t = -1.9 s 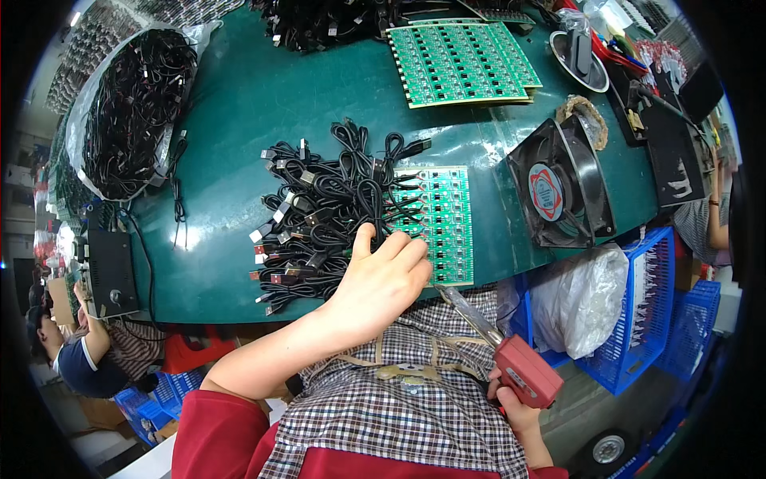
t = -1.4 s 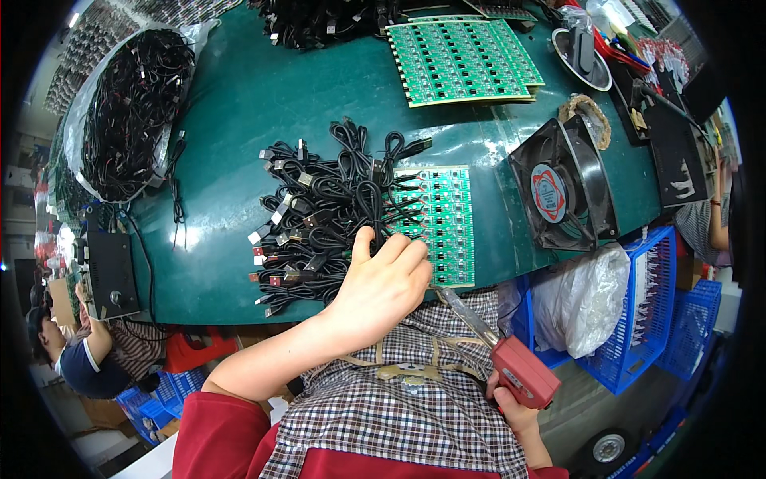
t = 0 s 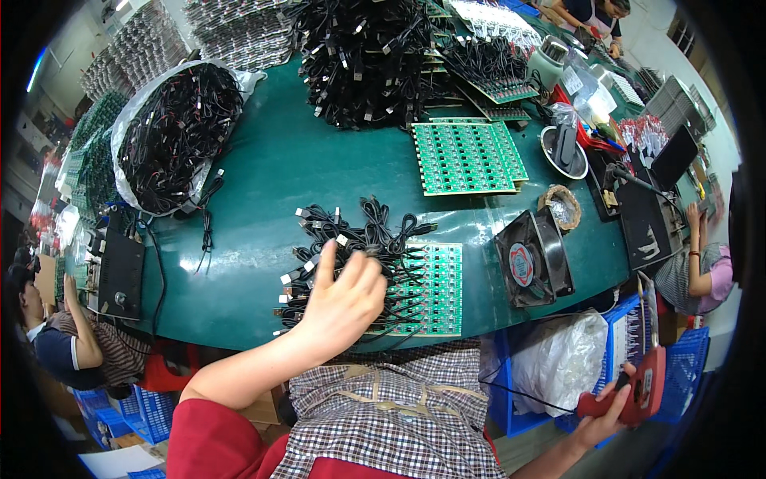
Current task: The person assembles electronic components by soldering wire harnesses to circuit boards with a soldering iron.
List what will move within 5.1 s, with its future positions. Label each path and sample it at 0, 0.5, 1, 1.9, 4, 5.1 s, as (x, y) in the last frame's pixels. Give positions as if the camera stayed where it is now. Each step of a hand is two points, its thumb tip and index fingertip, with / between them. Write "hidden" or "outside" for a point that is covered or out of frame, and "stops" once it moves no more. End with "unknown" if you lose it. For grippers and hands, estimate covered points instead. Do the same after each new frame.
red soldering gun: (647, 374) hidden hidden (530, 327) (496, 344) (512, 350)
coiled black USB cable: (207, 231) (207, 231) (221, 237) (449, 364) hidden (379, 214)
left hand: (373, 296)/(369, 282) (258, 239)/(244, 227) (249, 263)/(247, 239) (433, 365)/(442, 363) unknown
right hand: (626, 386)/(640, 368) (608, 324)/(627, 300) (610, 331)/(632, 305) (454, 372)/(533, 313) (474, 366)/(475, 362) (485, 380)/(494, 358)

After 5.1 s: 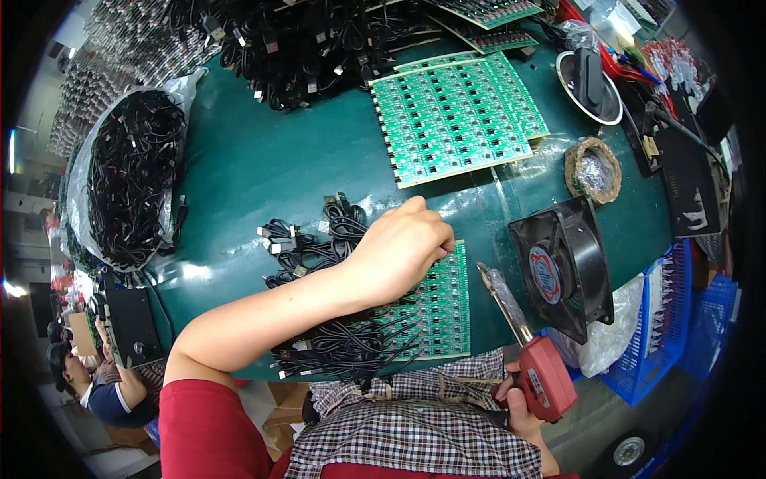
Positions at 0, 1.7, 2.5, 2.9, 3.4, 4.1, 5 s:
red soldering gun: (536, 357) (527, 354) (519, 343) (546, 372) (647, 278) hidden (679, 340)
coiled black USB cable: (180, 217) (180, 217) (180, 217) (180, 217) (177, 222) (174, 229) (202, 258)
left hand: (443, 255)/(443, 246) (442, 261)/(442, 254) (442, 257)/(440, 249) (445, 255)/(443, 248) (413, 264)/(408, 243) (199, 215)/(191, 210) (237, 212)/(233, 202)
right hand: (503, 394)/(515, 365) (498, 388)/(504, 362) (488, 377)/(490, 370) (509, 406)/(514, 383) (625, 303)/(648, 277) (623, 311)/(647, 299) (622, 383)/(646, 373)

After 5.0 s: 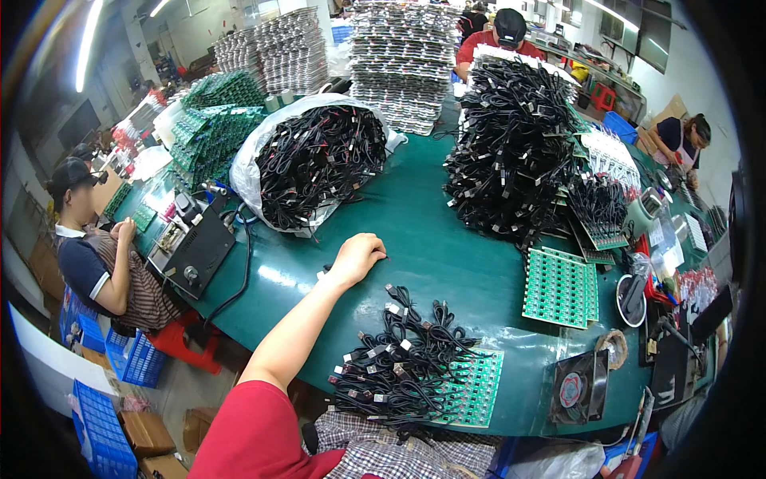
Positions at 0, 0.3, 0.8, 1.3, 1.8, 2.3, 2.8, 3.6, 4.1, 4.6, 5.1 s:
red soldering gun: (634, 455) (613, 472) (560, 449) (541, 434) (536, 403) (541, 400) (549, 414) (522, 431) (518, 434) (518, 437) (530, 436)
coiled black USB cable: (335, 267) (427, 294) (512, 366) (509, 387) (507, 401) (498, 408) (523, 308) (491, 307) stops
left hand: (382, 259)/(382, 250) (453, 319)/(451, 316) (477, 366)/(481, 361) (480, 346)/(483, 337) (491, 424)/(494, 412) (489, 430)/(489, 422) (496, 347)/(501, 342) (481, 365)/(484, 359) stops
right hand: outside/(605, 478) outside/(593, 466) (530, 470)/(544, 449) (518, 453)/(529, 434) (495, 428)/(536, 396) (499, 426)/(524, 407) (516, 433)/(538, 411) (504, 449)/(502, 441) (500, 450)/(499, 447) (490, 455)/(506, 435) (508, 455)/(514, 439)

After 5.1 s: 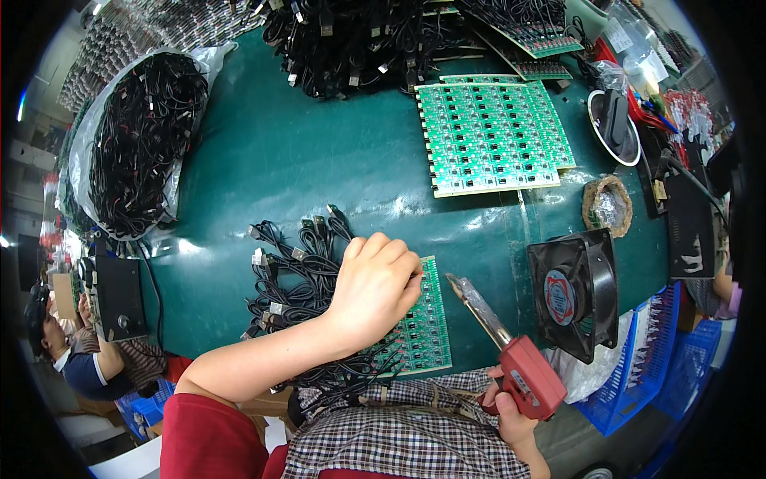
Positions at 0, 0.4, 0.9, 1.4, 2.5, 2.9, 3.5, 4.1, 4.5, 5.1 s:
red soldering gun: (521, 358) (516, 362) (506, 364) (494, 367) (526, 314) (529, 340) (526, 377) (510, 370) (503, 368) (512, 369)
coiled black USB cable: hidden hidden hidden hidden (202, 152) (178, 195) (359, 239) stops
left hand: (414, 280)/(411, 276) (415, 284)/(416, 279) (415, 289)/(415, 283) (419, 288)/(417, 282) (213, 151)/(209, 145) (204, 159)/(201, 157) (394, 301)/(424, 286) (395, 305)/(397, 295) (389, 307)/(410, 289) (391, 306)/(410, 289)
right hand: (493, 397)/(501, 363) (491, 399)/(497, 367) (488, 396)/(489, 382) (478, 394)/(486, 375) (508, 372)/(524, 345) (506, 380)/(518, 361) (500, 411)/(513, 381) (489, 403)/(494, 375) (475, 405)/(492, 366) (489, 403)/(496, 371)

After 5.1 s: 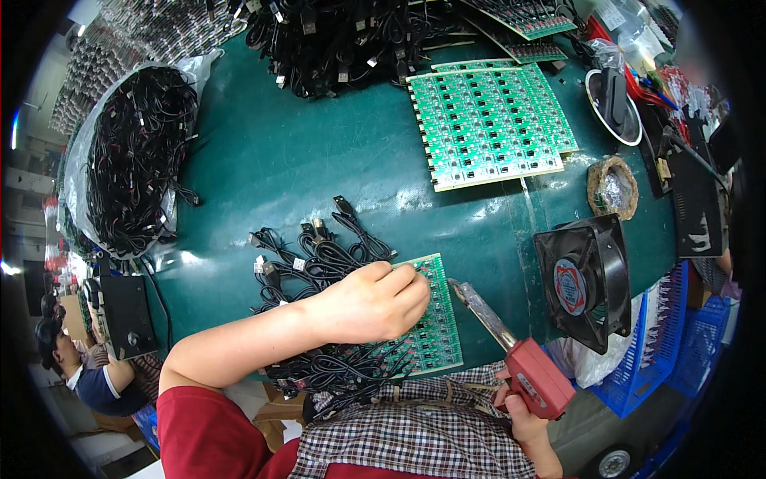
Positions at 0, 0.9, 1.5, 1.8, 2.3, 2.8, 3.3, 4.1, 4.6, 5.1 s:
red soldering gun: (525, 360) (509, 368) (534, 358) (551, 330) (546, 334) (551, 346) (542, 367) (513, 367) (508, 364) (528, 368)
coiled black USB cable: (186, 194) (186, 194) (186, 194) (186, 194) (227, 211) (237, 195) (313, 269) (346, 267) stops
left hand: (399, 304)/(417, 286) (405, 312)/(405, 301) (408, 313)/(410, 305) (367, 239)/(372, 223) (236, 219)/(236, 201) (269, 190)/(269, 186) (399, 317)/(421, 297) (408, 317)/(426, 295) (408, 319)/(425, 297) (418, 312)/(426, 297)
right hand: (503, 396)/(509, 363) (492, 402)/(497, 382) (512, 388)/(511, 373) (531, 370)/(533, 352) (521, 380)/(527, 353) (528, 379)/(532, 362) (521, 402)/(527, 374) (494, 402)/(500, 373) (492, 398)/(496, 380) (506, 407)/(511, 373)

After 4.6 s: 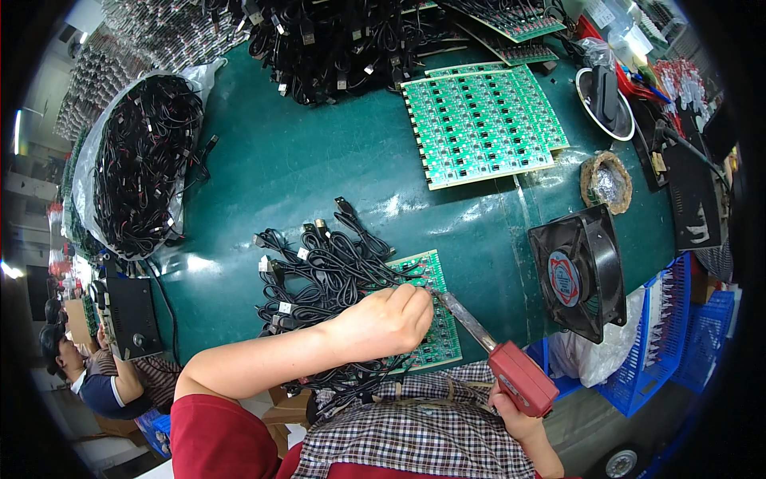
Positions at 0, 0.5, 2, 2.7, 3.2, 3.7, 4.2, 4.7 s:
red soldering gun: (507, 360) (527, 363) (517, 365) (539, 330) (511, 260) (519, 259) (524, 307) (551, 337)
bunch of black USB cables: hidden hidden hidden (166, 129) (192, 120) (234, 142) stops
large tangle of black USB cables: hidden hidden hidden (121, 169) (121, 169) (128, 159) (168, 169) (182, 209)
left hand: (408, 316)/(424, 294) (417, 309)/(424, 294) (428, 299)/(424, 289) (202, 124)/(169, 115) (188, 120)/(174, 101) (147, 125)/(141, 125) (181, 146)/(163, 136) (268, 200)/(265, 186)
right hand: (493, 394)/(497, 377) (506, 403)/(511, 369) (501, 398)/(503, 373) (524, 370)/(528, 347) (508, 345)/(508, 332) (515, 338)/(519, 323) (532, 360)/(537, 337) (532, 373)/(533, 354)

